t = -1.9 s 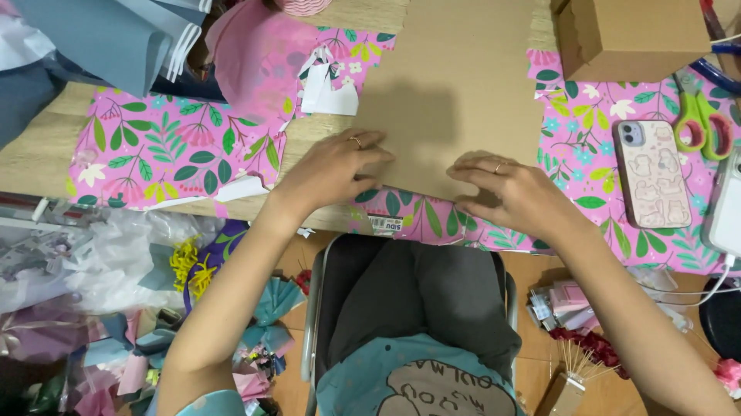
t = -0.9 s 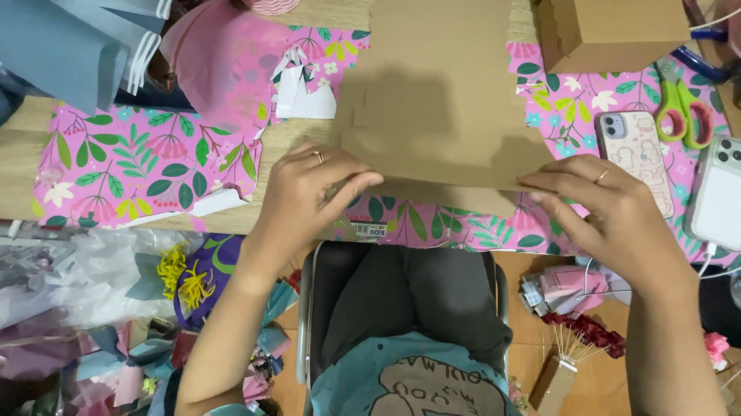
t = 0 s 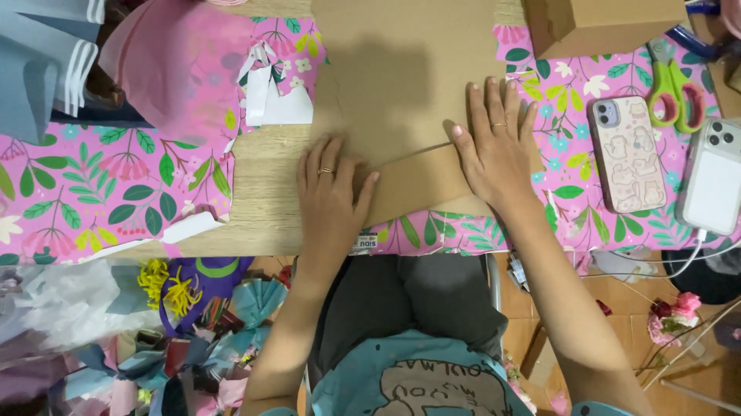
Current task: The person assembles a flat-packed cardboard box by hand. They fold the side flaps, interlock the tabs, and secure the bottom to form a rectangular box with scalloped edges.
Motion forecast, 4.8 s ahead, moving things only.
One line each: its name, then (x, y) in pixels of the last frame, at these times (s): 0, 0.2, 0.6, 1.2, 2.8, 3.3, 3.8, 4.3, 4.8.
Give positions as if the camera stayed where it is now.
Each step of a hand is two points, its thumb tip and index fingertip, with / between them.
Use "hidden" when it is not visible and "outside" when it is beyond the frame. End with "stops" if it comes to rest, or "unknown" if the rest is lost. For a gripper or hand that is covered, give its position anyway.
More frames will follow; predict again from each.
flat brown cardboard box blank with scalloped edges: (417, 127) (410, 127) (407, 122) (417, 117) (631, 223) (659, 225) (419, 128) (454, 110) (416, 125)
left hand: (373, 172)/(360, 166) (368, 168)/(357, 143) (360, 170)/(353, 135) (364, 170)/(355, 132) unknown
right hand: (455, 127)/(473, 85) (448, 130)/(479, 82) (359, 156)/(384, 108) (471, 113)/(505, 70) (592, 281)/(591, 279) (605, 285)/(620, 272) (594, 294)/(571, 269) (476, 110)/(463, 89) (473, 101)/(484, 58)

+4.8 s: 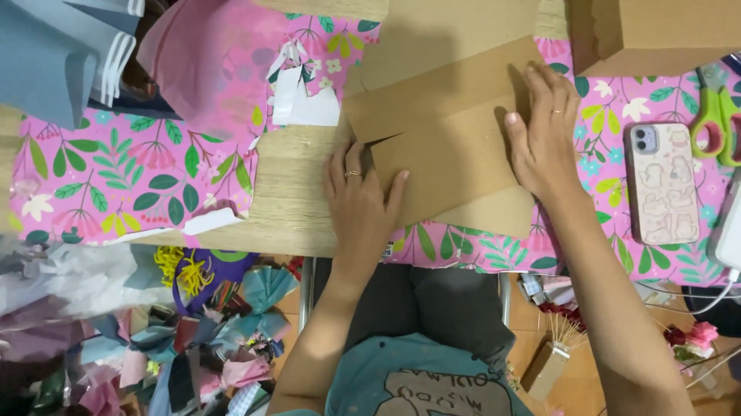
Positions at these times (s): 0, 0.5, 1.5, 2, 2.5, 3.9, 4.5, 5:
flat brown cardboard box blank with scalloped edges: (449, 133) (456, 126) (486, 142) (440, 198) (433, 196) (440, 197) (429, 188) (424, 182)
left hand: (403, 170)/(374, 159) (401, 169)/(371, 150) (399, 205)/(408, 176) (291, 191)/(286, 141) (415, 289)/(415, 239) (433, 231)/(420, 189) (452, 202)/(447, 165) (455, 199)/(447, 162)
right hand: (511, 113)/(527, 69) (416, 153)/(440, 99) (682, 109)/(652, 82) (589, 154)/(575, 145) (548, 126)/(548, 109) (511, 255)/(501, 213) (479, 257)/(510, 184) (547, 173)/(515, 217)

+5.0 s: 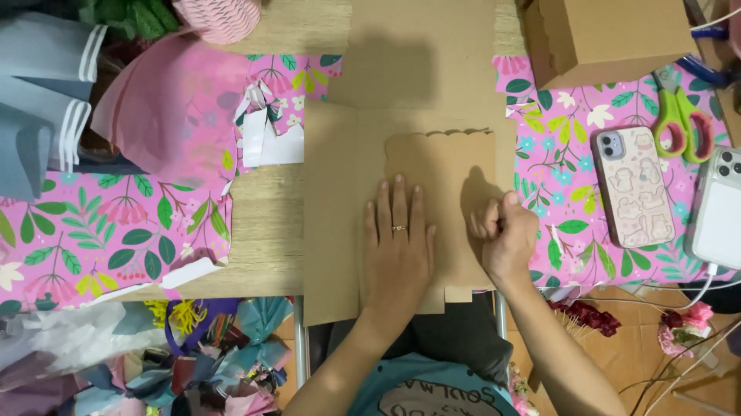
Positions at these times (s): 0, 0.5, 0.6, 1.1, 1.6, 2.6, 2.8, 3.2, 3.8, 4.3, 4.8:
flat brown cardboard box blank with scalloped edges: (399, 210) (398, 211) (397, 211) (406, 224) (518, 206) (554, 218) (550, 214) (544, 212) (387, 225) (368, 218) (363, 219)
left hand: (432, 225)/(420, 188) (433, 224)/(418, 187) (432, 225)/(418, 188) (419, 236)/(384, 187) (494, 234)/(495, 188) (499, 257)/(494, 206) (499, 260)/(495, 207) (513, 267)/(511, 214) (497, 255)/(491, 200) (470, 241)/(466, 198) (480, 223)/(485, 185)
right hand: (518, 191)/(493, 235) (511, 106)/(490, 152) (515, 96)/(491, 141) (509, 154)/(492, 167) (560, 242)/(533, 203) (651, 291)/(605, 218) (629, 275)/(619, 215) (582, 251)/(616, 215) (552, 229)/(569, 185) (506, 232)/(526, 180) (469, 232)/(487, 186)

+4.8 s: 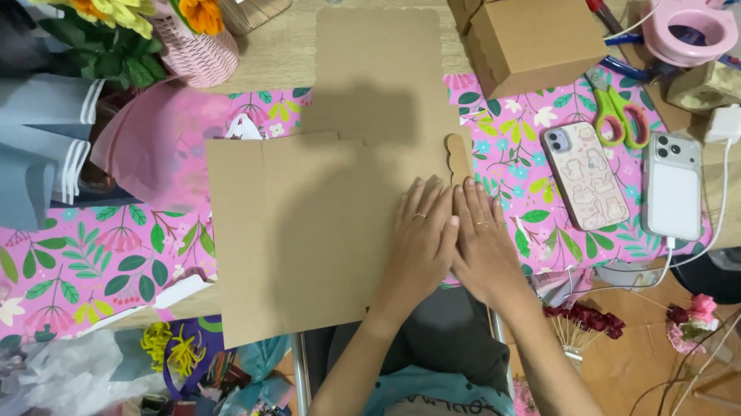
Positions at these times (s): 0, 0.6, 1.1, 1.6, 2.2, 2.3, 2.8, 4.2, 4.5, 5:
left hand: (449, 222)/(450, 189) (463, 223)/(454, 191) (462, 220)/(452, 191) (452, 219)/(451, 189) (476, 235)/(466, 200) (475, 235)/(466, 200) (476, 236)/(466, 201) (436, 215)/(443, 189) (400, 212)/(420, 190) (378, 213)/(408, 193)
right hand: (443, 234)/(456, 191) (509, 189)/(498, 228) (477, 118)/(468, 159) (466, 105)/(476, 136) (485, 157)/(484, 145) (484, 162)/(486, 156) (481, 170)/(465, 160) (490, 237)/(479, 227) (472, 273)/(475, 256) (464, 267)/(463, 259)

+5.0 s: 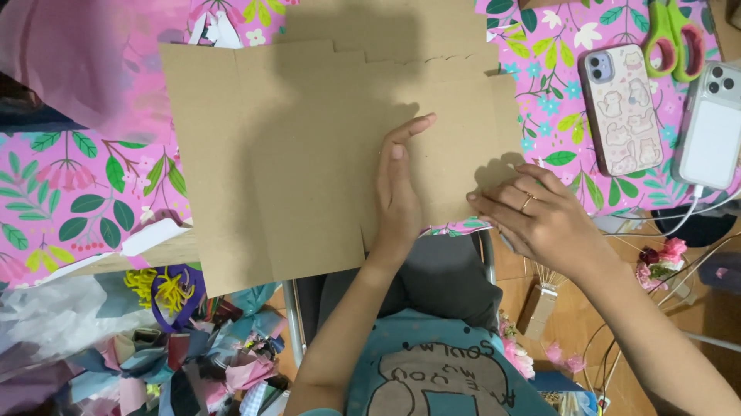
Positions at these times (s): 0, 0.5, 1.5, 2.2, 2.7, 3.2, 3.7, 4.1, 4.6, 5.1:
flat brown cardboard box blank with scalloped edges: (342, 156) (343, 156) (346, 156) (347, 160) (381, 109) (442, 111) (466, 136) (451, 123) (410, 134) (390, 138)
left hand: (391, 148)/(427, 123) (442, 155)/(451, 124) (489, 160)/(444, 111) (489, 163)/(437, 106) (485, 175)/(443, 105) (498, 181)/(452, 120) unknown
right hand: (482, 213)/(481, 204) (471, 179)/(488, 160) (465, 70)/(457, 45) (466, 83)/(466, 73) (439, 107)/(424, 86) (464, 98)/(453, 80) (493, 128)/(513, 90) (527, 122)/(529, 109) (588, 84)/(594, 73) (531, 73)/(506, 33)

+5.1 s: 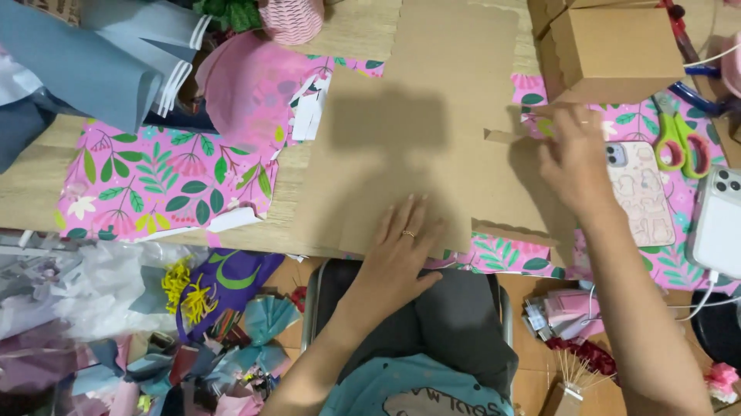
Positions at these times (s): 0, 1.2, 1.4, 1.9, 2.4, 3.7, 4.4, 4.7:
flat brown cardboard box blank with scalloped edges: (434, 179) (426, 178) (431, 176) (433, 173) (437, 172) (456, 139) (447, 134) (447, 133)
left hand: (440, 271)/(445, 219) (440, 261)/(442, 228) (440, 254)/(438, 231) (454, 211)/(439, 202) (483, 196)/(473, 160) (421, 248)/(406, 193) (426, 247)/(403, 193) (424, 206)/(398, 198)
right hand: (555, 148)/(536, 117) (466, 167)/(447, 141) (469, 164)/(447, 142) (492, 237)/(488, 236) (489, 248)/(485, 244) (473, 231)/(462, 196) (449, 230)/(440, 196) (442, 195)/(447, 184)

